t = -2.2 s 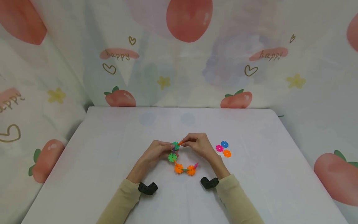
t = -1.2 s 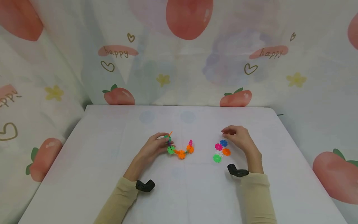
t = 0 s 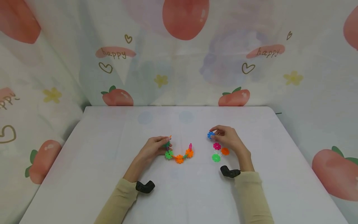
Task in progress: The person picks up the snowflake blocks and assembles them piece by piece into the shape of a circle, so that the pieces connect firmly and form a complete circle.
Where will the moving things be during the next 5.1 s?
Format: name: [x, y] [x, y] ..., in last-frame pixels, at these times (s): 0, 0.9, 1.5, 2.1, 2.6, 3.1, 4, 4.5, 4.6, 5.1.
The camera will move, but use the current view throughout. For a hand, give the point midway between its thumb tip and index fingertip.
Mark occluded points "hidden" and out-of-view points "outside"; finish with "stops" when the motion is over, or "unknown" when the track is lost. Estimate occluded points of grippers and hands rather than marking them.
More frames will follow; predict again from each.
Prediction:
blue snowflake block: [210, 135] [184, 134] [178, 136] [178, 139] [172, 128] [165, 133] [164, 136] [163, 137] [164, 137] [167, 138]
pink snowflake block: [216, 146] [216, 146] [216, 146] [216, 146] [216, 146] [216, 146] [214, 149] [208, 143] [204, 142] [188, 136]
left hand: [177, 139] [178, 139] [180, 141] [180, 143] [177, 133] [170, 134] [170, 136] [170, 137] [171, 137] [173, 138]
right hand: [217, 135] [191, 133] [185, 135] [184, 137] [193, 132] [217, 141] [221, 149] [214, 144] [211, 142] [195, 136]

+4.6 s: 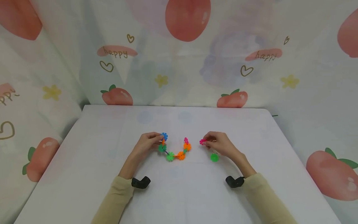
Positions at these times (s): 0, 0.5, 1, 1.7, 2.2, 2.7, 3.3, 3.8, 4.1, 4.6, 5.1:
blue snowflake block: [164, 136] [167, 137] [167, 138] [167, 137] [164, 141] stops
pink snowflake block: [203, 142] [188, 136] [173, 134] [173, 134] [167, 136] stops
green snowflake block: [214, 157] [214, 157] [214, 157] [214, 157] [214, 157] [214, 157] [214, 157] [200, 146] [189, 140] [178, 134] [174, 134]
right hand: [210, 142] [194, 136] [181, 135] [179, 133] [197, 137] [215, 150] [221, 156] [206, 146] [196, 140] [185, 134] [181, 133]

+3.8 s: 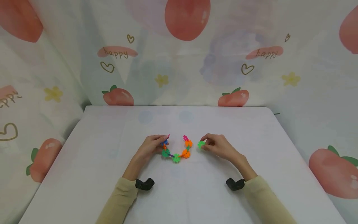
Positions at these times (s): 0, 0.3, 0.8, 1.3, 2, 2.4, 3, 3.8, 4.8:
green snowflake block: [201, 145] [190, 140] [179, 134] [175, 134] [175, 136] [173, 133] [168, 135] [167, 138] [167, 139]
white snowflake block: hidden hidden hidden [218, 151] [218, 151] hidden hidden [217, 153] [190, 138]
right hand: [207, 145] [197, 139] [186, 134] [182, 133] [182, 134] [183, 130] [211, 136] [224, 153] [197, 138]

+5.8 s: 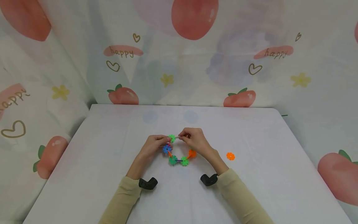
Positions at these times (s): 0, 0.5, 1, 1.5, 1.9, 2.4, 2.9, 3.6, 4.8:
orange snowflake block: [230, 156] [230, 156] [230, 156] [230, 156] [230, 156] [231, 157] [231, 156] [217, 148] [185, 139]
right hand: [186, 137] [185, 139] [190, 137] [212, 143] [229, 149] [239, 156] [238, 156] [224, 146] [193, 137]

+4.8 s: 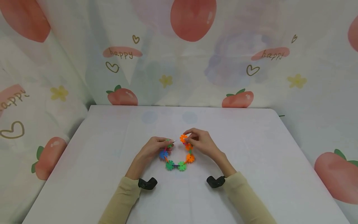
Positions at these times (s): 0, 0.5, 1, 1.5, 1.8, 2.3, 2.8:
orange snowflake block: [184, 139] [179, 140] [179, 138] [175, 137] [176, 138] [177, 139] [178, 142]

